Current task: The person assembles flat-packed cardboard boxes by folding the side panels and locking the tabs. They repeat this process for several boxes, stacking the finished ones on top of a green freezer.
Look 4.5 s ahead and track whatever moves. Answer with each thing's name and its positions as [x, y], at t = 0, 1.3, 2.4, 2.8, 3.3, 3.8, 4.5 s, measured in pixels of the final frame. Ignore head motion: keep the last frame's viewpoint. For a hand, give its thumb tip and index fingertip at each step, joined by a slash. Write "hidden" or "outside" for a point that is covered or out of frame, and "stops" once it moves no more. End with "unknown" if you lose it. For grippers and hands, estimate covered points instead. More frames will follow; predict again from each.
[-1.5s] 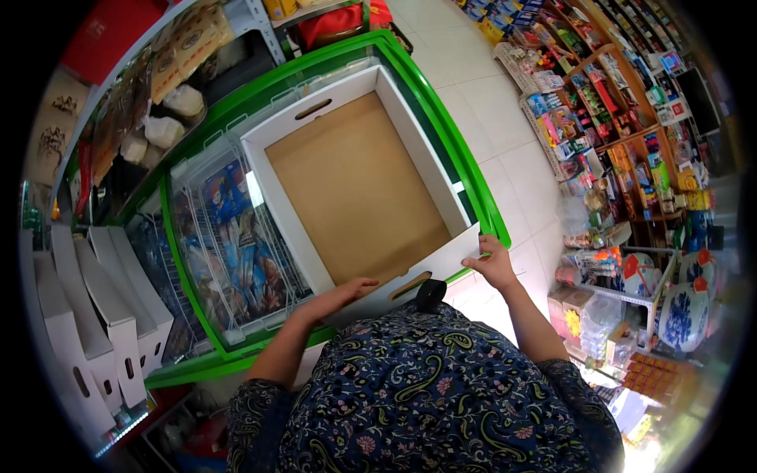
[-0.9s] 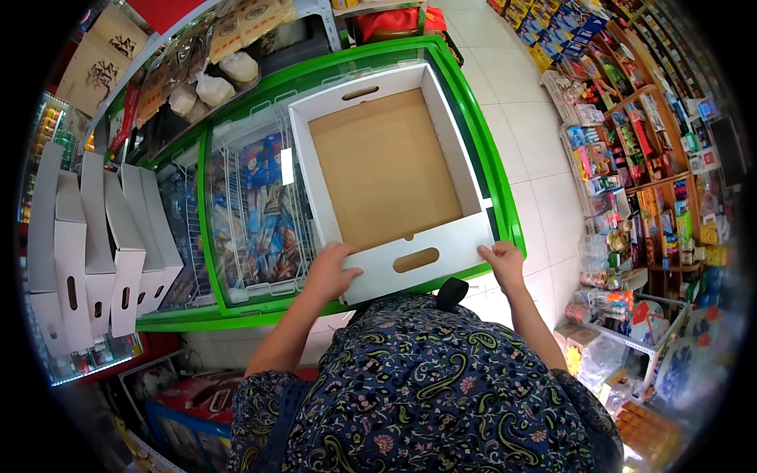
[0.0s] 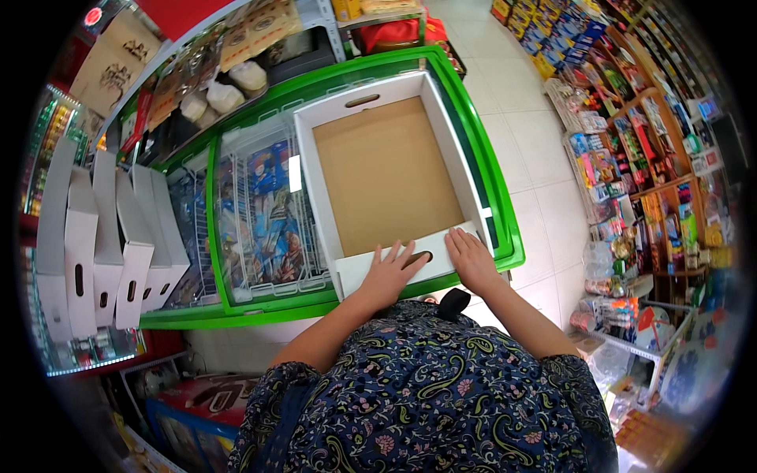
white cardboard tray box with handle slots: [388, 180] [383, 190] [159, 121] hidden hidden hidden hidden
left hand: [400, 280]/[426, 256] [391, 280]/[370, 253] [221, 299]/[192, 253] unknown
right hand: [459, 260]/[453, 241] [470, 242]/[472, 219] [473, 196]/[475, 147] [170, 214]/[172, 164] [279, 222]/[274, 212] [345, 231]/[340, 222] [382, 207]/[377, 205]

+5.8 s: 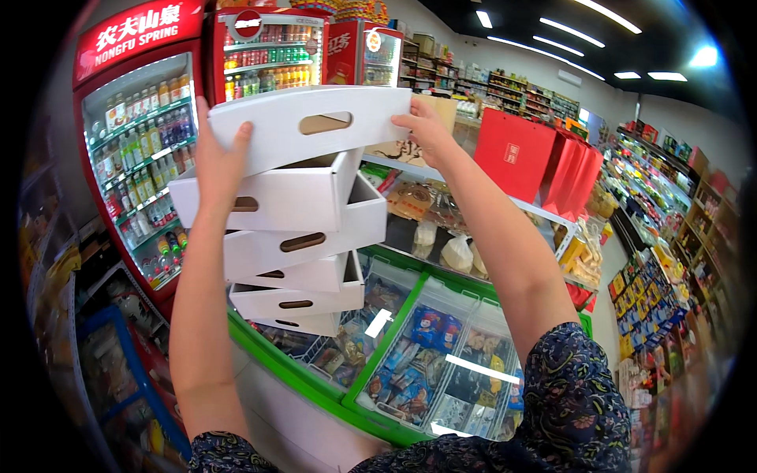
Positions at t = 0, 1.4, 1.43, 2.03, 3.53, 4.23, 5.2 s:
white cardboard tray box with handle slots: [310, 124] [345, 131] stops
brown and white die-cut cardboard box blank: hidden [586, 425] [586, 425] [589, 423] [605, 419] [653, 426] [577, 410]
left hand: [243, 125]/[198, 103] outside/[563, 469] outside/[562, 470] outside outside [582, 461]/[588, 449] [494, 437]/[495, 426]
right hand: [391, 119]/[400, 102] outside outside [558, 472]/[561, 468] [609, 443]/[609, 443] unknown

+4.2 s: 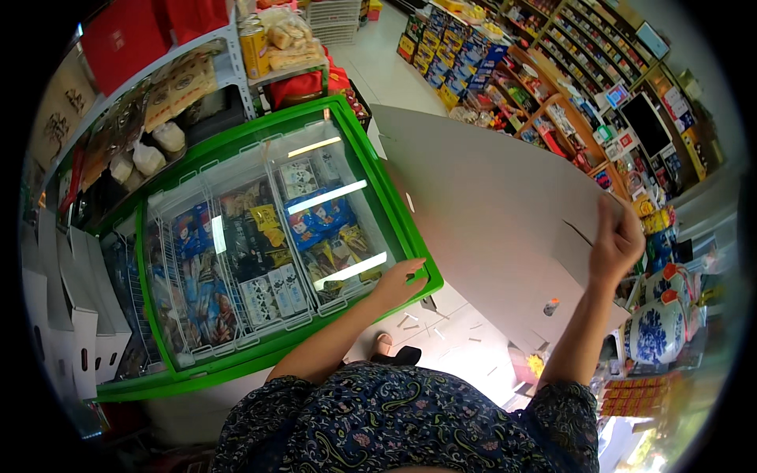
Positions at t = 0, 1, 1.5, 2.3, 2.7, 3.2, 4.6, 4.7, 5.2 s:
brown and white die-cut cardboard box blank: [497, 219] [327, 247] [310, 273] [297, 263] [299, 259] [298, 270] [292, 284] [292, 283] [294, 278]
left hand: [423, 283]/[423, 260] [257, 338]/[255, 319] [221, 370]/[221, 362] [254, 327]/[243, 329] [253, 332]/[236, 329] [257, 330]/[238, 324] [254, 385]/[263, 370] [261, 380]/[268, 368] [288, 367]/[278, 362]
right hand: [601, 201]/[605, 198] [299, 397]/[285, 382] [430, 248]/[447, 233] [393, 261]/[396, 241] [390, 264]/[406, 243] [385, 279]/[393, 268] [400, 338]/[387, 329] [391, 340]/[385, 334] [371, 325]/[371, 323]

